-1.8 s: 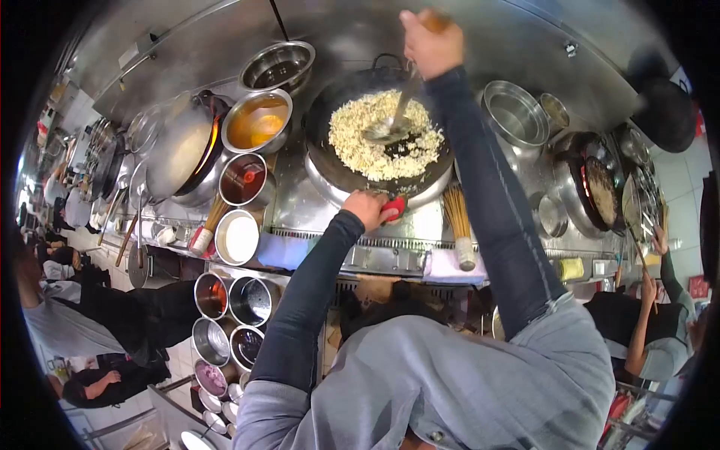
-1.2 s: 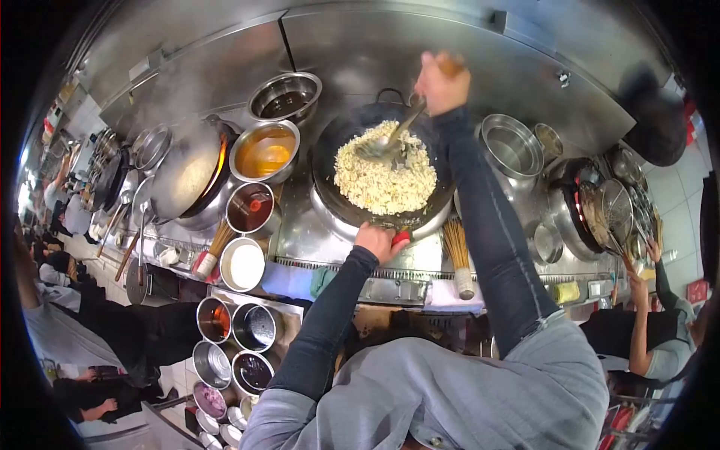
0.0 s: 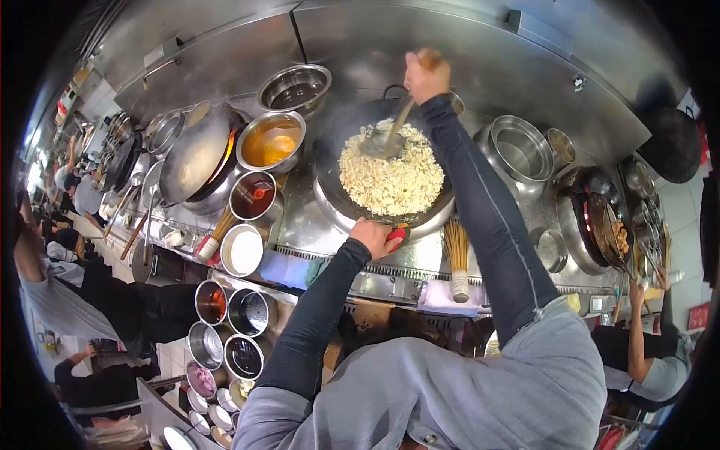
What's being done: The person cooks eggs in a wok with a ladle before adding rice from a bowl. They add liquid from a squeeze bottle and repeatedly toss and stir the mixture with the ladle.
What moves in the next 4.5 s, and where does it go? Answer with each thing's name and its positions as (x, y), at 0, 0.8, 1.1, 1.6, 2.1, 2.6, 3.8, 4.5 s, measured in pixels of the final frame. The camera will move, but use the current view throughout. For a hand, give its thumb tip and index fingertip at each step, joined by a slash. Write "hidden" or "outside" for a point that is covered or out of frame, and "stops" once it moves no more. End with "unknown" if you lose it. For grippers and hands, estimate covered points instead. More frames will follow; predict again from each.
black wok: (386, 164) (385, 166) (385, 165) (376, 201) (378, 221) (371, 221) (380, 205) (380, 176)
steel ladle with wooden handle: (398, 121) (414, 174) (413, 199) (406, 197) (422, 215) (434, 239) (422, 210) (425, 213)
red handle cloth: (396, 235) (394, 237) (395, 234) (399, 288) (401, 313) (406, 325) (397, 300) (414, 252)
egg fried rice: (389, 172) (385, 170) (385, 173) (373, 185) (378, 171) (372, 195) (380, 167) (379, 192)
left hand: (400, 240)/(384, 238) (394, 238)/(381, 237) (396, 235)/(384, 236) (401, 296)/(386, 296) (405, 313)/(388, 311) (415, 316)/(397, 309) (402, 308)/(385, 307) (420, 247)/(402, 248)
right hand: (405, 51)/(412, 63) (456, 133)/(457, 146) (487, 178)/(484, 200) (494, 152)/(495, 172) (499, 148)/(506, 166) (520, 141)/(529, 159) (500, 177)/(503, 194) (515, 144)/(520, 164)

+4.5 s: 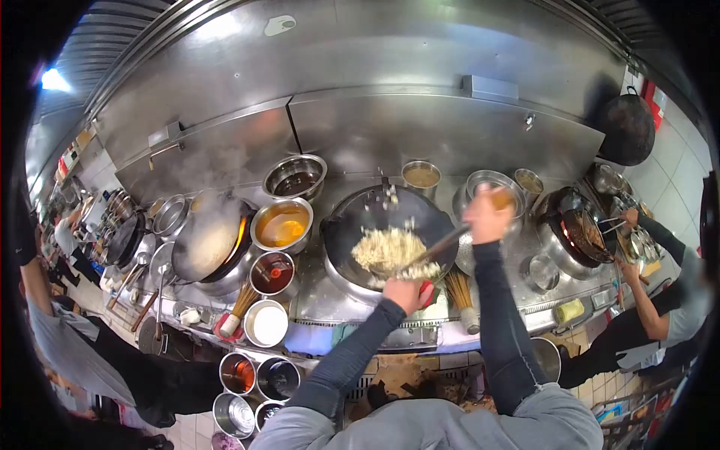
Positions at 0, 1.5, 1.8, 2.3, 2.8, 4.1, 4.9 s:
black wok: (389, 237) (392, 261) (387, 238) (388, 235) stops
steel ladle with wooden handle: (433, 250) (421, 261) (412, 276) (418, 255) (407, 250) (413, 237) (428, 233)
red handle cloth: (428, 292) (423, 331) (411, 292) (407, 290) stops
egg fried rice: (390, 250) (384, 232) (382, 244) (382, 242) (385, 239) (387, 236) (386, 233)
left hand: (431, 287)/(416, 293) (428, 323)/(417, 320) (415, 290)/(406, 287) (407, 291)/(397, 288) stops
right hand: (483, 184)/(490, 196) (462, 296)/(463, 284) (431, 294)/(424, 294) (453, 299)/(452, 275) (430, 284)/(429, 279) (426, 277)/(429, 265) (439, 279)/(444, 262)

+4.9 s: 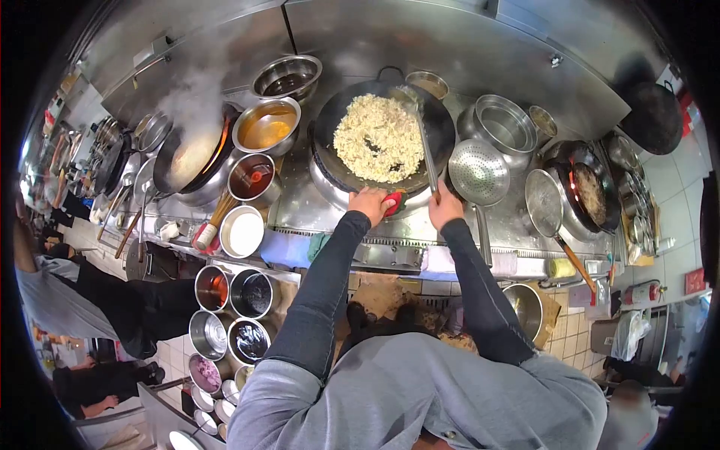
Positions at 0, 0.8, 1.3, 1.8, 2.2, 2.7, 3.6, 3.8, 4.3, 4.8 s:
black wok: (382, 137) (383, 136) (372, 179) (372, 163) (373, 165) (371, 143) (373, 142) (375, 137) (380, 138) (380, 141)
steel ladle with wooden handle: (425, 144) (399, 160) (478, 242) (417, 190) (426, 207) (443, 218) (403, 167) (398, 145) (409, 151) (395, 166)
red handle cloth: (393, 202) (391, 202) (410, 245) (409, 234) (413, 217) (398, 206) (392, 201) stops
egg fried rice: (378, 137) (386, 138) (375, 162) (379, 133) (371, 173) (370, 145) (363, 146) (367, 144) (372, 143) (378, 147)
left hand: (393, 201)/(383, 198) (393, 201)/(383, 200) (415, 237)/(395, 240) (414, 231)/(403, 232) (422, 212)/(407, 212) (400, 204)/(390, 205) (394, 200)/(384, 197) stops
right hand: (431, 197)/(440, 178) (423, 214)/(422, 195) (572, 315)/(558, 276) (465, 253)/(458, 226) (496, 263)/(484, 238) (499, 281)/(492, 255) (437, 213)/(429, 205) (421, 193)/(422, 185) (436, 203)/(438, 190) (424, 213)/(421, 205)

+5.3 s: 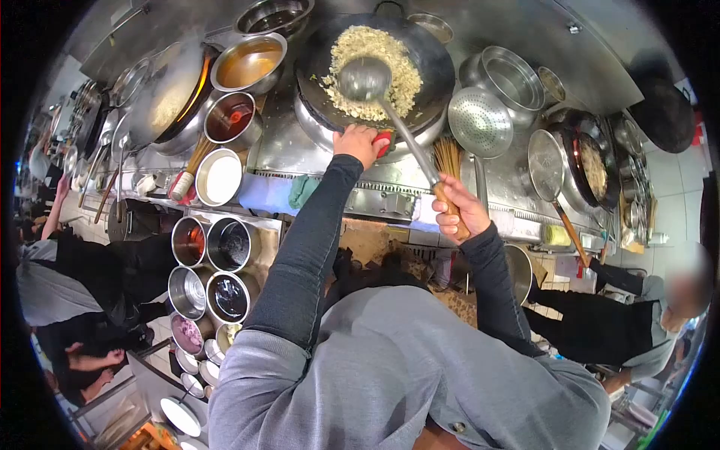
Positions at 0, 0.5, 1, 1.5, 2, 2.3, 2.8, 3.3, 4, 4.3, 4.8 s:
black wok: (375, 74) (375, 76) (376, 74) (366, 113) (368, 115) (366, 121) (368, 96) (370, 77) (368, 75) (372, 75) (377, 74)
steel ladle with wooden handle: (403, 132) (396, 79) (404, 88) (495, 194) (416, 113) (472, 202) (429, 144) (438, 90) (382, 108) (397, 113) (389, 117)
red handle cloth: (382, 143) (381, 143) (380, 144) (408, 183) (402, 203) (403, 201) (405, 181) (388, 142) stops
egg fried rice: (374, 72) (373, 73) (384, 81) (373, 96) (368, 62) (364, 107) (367, 67) (364, 73) (356, 77) (362, 76) (369, 76)
left hand: (386, 139)/(372, 136) (381, 143)/(371, 138) (382, 141)/(369, 139) (412, 180)/(395, 182) (406, 199)/(390, 196) (410, 197)/(391, 197) (410, 182)/(397, 178) (388, 142)/(377, 138) stops
right hand: (448, 181)/(440, 173) (398, 119)/(404, 101) (421, 147)/(425, 124) (589, 308)/(578, 264) (463, 185)/(457, 157) (570, 293)/(559, 254) (483, 234)/(480, 203) (460, 153)/(460, 136) (411, 154)/(404, 147) (443, 176)/(433, 161) (423, 160)/(417, 153)

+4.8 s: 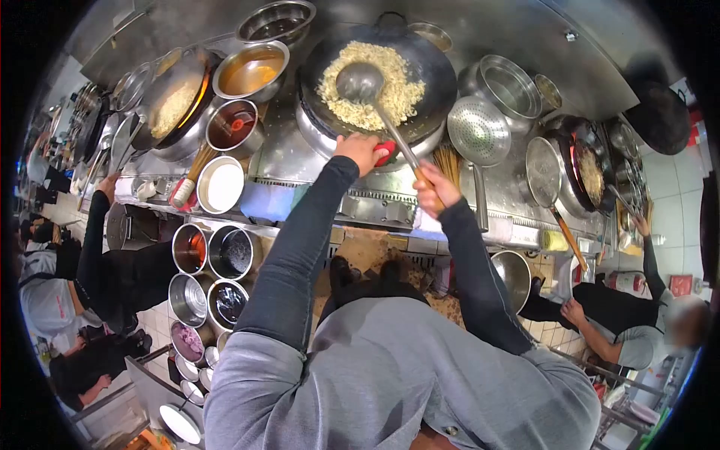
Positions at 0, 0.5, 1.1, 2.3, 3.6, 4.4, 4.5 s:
black wok: (379, 84) (379, 86) (380, 87) (370, 141) (370, 95) (369, 86) (369, 87)
steel ladle with wooden handle: (390, 127) (406, 114) (439, 94) (495, 215) (438, 170) (396, 80) (401, 69)
red handle cloth: (386, 151) (383, 154) (385, 152) (416, 210) (404, 170) (389, 150) (389, 151)
egg fried rice: (371, 85) (376, 88) (379, 85) (373, 114) (364, 77) (357, 81) (357, 82)
left hand: (386, 154)/(376, 143) (384, 153)/(372, 149) (386, 152)/(373, 148) (421, 201)/(398, 206) (408, 168)/(395, 169) (380, 157)/(379, 142) (383, 158)/(378, 144)
right hand: (424, 170)/(418, 163) (425, 165)/(426, 156) (447, 143)/(453, 128) (588, 309)/(579, 275) (493, 253)/(492, 220) (425, 133)/(426, 112) (443, 140)/(442, 114)

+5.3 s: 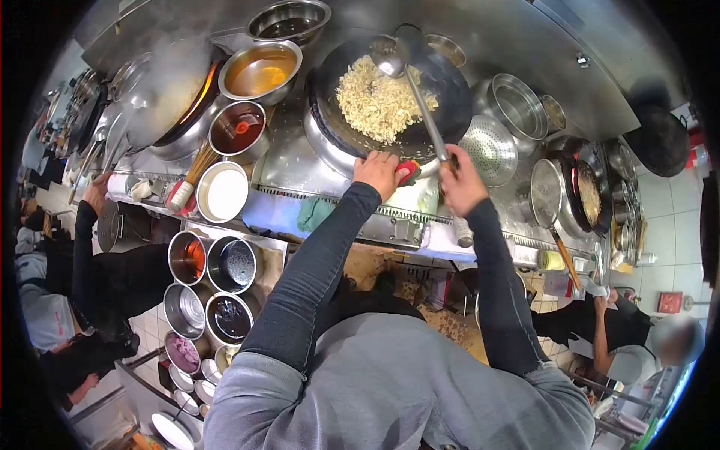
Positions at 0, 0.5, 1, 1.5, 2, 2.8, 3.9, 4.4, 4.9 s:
black wok: (391, 99) (395, 101) (397, 99) (400, 99) (401, 102) (396, 119) (391, 104) stops
steel ladle with wooden handle: (421, 103) (414, 111) (413, 149) (404, 109) (408, 128) (445, 139) (469, 200) (424, 123) (410, 134)
red handle cloth: (407, 171) (406, 172) (401, 172) (395, 175) (400, 175) (417, 210) (414, 174) (407, 169) (406, 170)
egg fried rice: (381, 100) (388, 104) (393, 98) (397, 101) (406, 104) (396, 93) (388, 104) (384, 101) (381, 102)
left hand: (407, 171)/(393, 165) (406, 172)/(393, 166) (403, 170)/(391, 162) (403, 173)/(389, 167) (406, 172)/(390, 171) (419, 215)/(405, 215) (415, 174)/(401, 172) (410, 169)/(397, 165) (409, 170)/(395, 165)
right hand: (443, 169)/(447, 151) (434, 172)/(435, 160) (445, 204)/(442, 194) (409, 161)/(415, 140) (425, 194)/(429, 170) (482, 218)/(475, 189) (505, 269)/(506, 242) (437, 164)/(437, 158) (443, 178)/(432, 175)

